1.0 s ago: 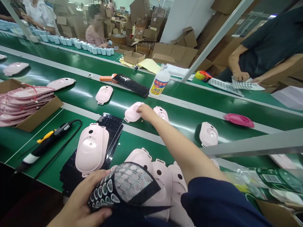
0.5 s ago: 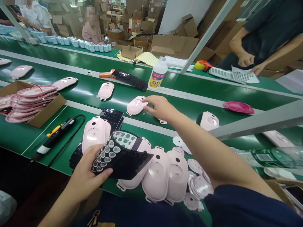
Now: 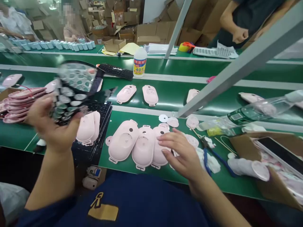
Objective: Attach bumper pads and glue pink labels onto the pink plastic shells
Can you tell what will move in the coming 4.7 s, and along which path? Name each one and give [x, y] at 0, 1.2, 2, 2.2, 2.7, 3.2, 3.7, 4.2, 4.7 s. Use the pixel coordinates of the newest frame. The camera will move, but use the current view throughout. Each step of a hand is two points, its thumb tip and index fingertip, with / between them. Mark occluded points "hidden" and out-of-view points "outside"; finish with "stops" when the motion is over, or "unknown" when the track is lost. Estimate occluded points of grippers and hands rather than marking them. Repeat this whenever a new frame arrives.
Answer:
black sheet of bumper pads: [76, 91] [92, 112] [92, 100] [84, 88] [108, 120] [113, 112] stops
pink plastic shell: [124, 141] [124, 141] [124, 141] [124, 141] [124, 141] [125, 140] [126, 141] [124, 143] [136, 143]
left hand: [83, 117]/[52, 97] [95, 128]/[87, 116] [75, 107]/[65, 101] [68, 100]/[53, 95] [104, 134]/[105, 129] [117, 147]/[108, 136] [125, 148]/[119, 140] [123, 153]/[119, 134] [138, 157]/[126, 132]
right hand: [163, 147]/[158, 145] [179, 190]/[174, 190] [172, 184]/[167, 185] [171, 184]/[166, 184] [167, 183]/[163, 183] [189, 159]/[186, 151] [186, 155]/[182, 151] [185, 154]/[176, 150] [181, 153]/[177, 154]

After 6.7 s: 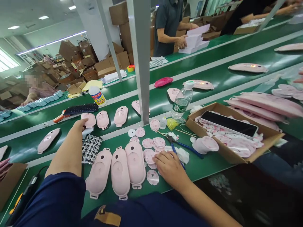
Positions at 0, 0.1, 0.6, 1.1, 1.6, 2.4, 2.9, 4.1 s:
pink plastic shell: hidden [82, 116] [90, 152] [120, 163] [121, 160] [110, 132] [105, 119] [105, 119]
round pink label: hidden hidden [154, 165] [121, 163] [123, 161] [110, 132] [105, 119] [105, 119]
round pink label: hidden hidden hidden hidden hidden [149, 161] [149, 160] [131, 171]
right hand: [157, 162]/[152, 160] [156, 164]/[151, 164] [153, 166]/[149, 170] [118, 183]/[111, 173] [119, 199]/[116, 170] [161, 179]/[157, 170] [154, 169]/[149, 166] [132, 173]/[132, 174]

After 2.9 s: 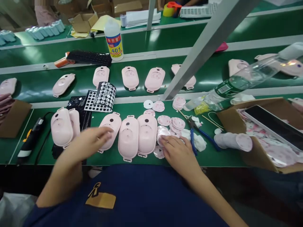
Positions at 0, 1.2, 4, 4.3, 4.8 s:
pink plastic shell: [128, 137] [130, 134] [102, 80] stops
pink plastic shell: [63, 84] [63, 84] [67, 84] [120, 123] [130, 127]
round pink label: [163, 136] [143, 143] [102, 78] stops
left hand: [110, 130]/[112, 129] [132, 146]/[131, 134] [77, 120]/[80, 95] [118, 133]/[117, 120] [126, 143]/[123, 123]
right hand: [165, 145]/[159, 140] [148, 145]/[146, 145] [167, 142]/[161, 139] [165, 144]/[160, 139] [168, 141]/[160, 137]

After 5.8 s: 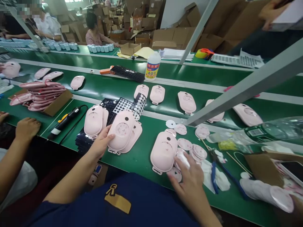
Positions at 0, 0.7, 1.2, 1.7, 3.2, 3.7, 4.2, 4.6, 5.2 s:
pink plastic shell: [121, 131] [145, 137] [148, 137] stops
pink plastic shell: [93, 120] [93, 120] [92, 119] hidden [127, 132] stops
pink plastic shell: [104, 120] [104, 120] [104, 120] [104, 120] [104, 120] [104, 120] [104, 120] [99, 122] [97, 113]
round pink label: [122, 130] [147, 136] stops
round pink label: hidden hidden [182, 159] [182, 159] [128, 131] stops
round pink label: hidden hidden hidden hidden [181, 159] [181, 159] [182, 160] [168, 149] [166, 148]
left hand: [116, 133]/[116, 124] [142, 146]/[137, 132] [91, 119]/[87, 119] unknown
right hand: [170, 170]/[173, 157] [170, 170]/[169, 160] [192, 172]/[191, 161] [186, 166]/[181, 160] [173, 170]/[178, 156] [184, 165]/[179, 160] [185, 157]/[179, 154] [167, 166]/[167, 152] [160, 165]/[165, 149]

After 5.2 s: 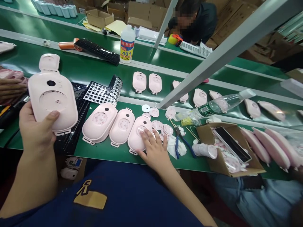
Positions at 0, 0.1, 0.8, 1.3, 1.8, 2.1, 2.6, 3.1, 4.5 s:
pink plastic shell: [53, 101] [59, 101] [119, 125] [121, 128] [132, 133] [132, 134] [130, 135] [91, 117] [131, 126]
pink plastic shell: [49, 62] [49, 62] [49, 62] [49, 62] [49, 62] [49, 62] [49, 62] [49, 62] [70, 67]
round pink label: hidden hidden [154, 141] [155, 137] [134, 135] [134, 136] [133, 137] [90, 117] [132, 123]
left hand: [66, 111]/[48, 98] [71, 115]/[52, 98] [115, 129]/[113, 116] [119, 134]/[115, 119] [130, 148]/[126, 124] [130, 149]/[126, 125] [129, 148]/[123, 126] [83, 122]/[82, 112] [73, 78]/[71, 76]
right hand: [137, 148]/[141, 133] [136, 147]/[140, 133] [155, 146]/[154, 139] [156, 142]/[153, 142] [131, 155]/[130, 142] [129, 158]/[130, 141] [126, 163]/[132, 142] [150, 154]/[151, 147] [154, 149]/[151, 146]

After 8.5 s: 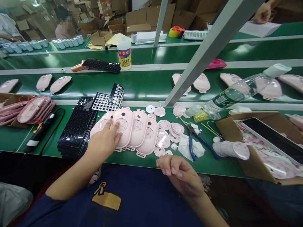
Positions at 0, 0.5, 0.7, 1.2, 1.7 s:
left hand: [120, 133]/[119, 122] [118, 109]/[113, 99] [114, 96]/[110, 90] unknown
right hand: [177, 172]/[175, 176] [174, 169]/[172, 171] [173, 169]/[172, 170] [170, 164]/[169, 165] [171, 166]/[170, 168]

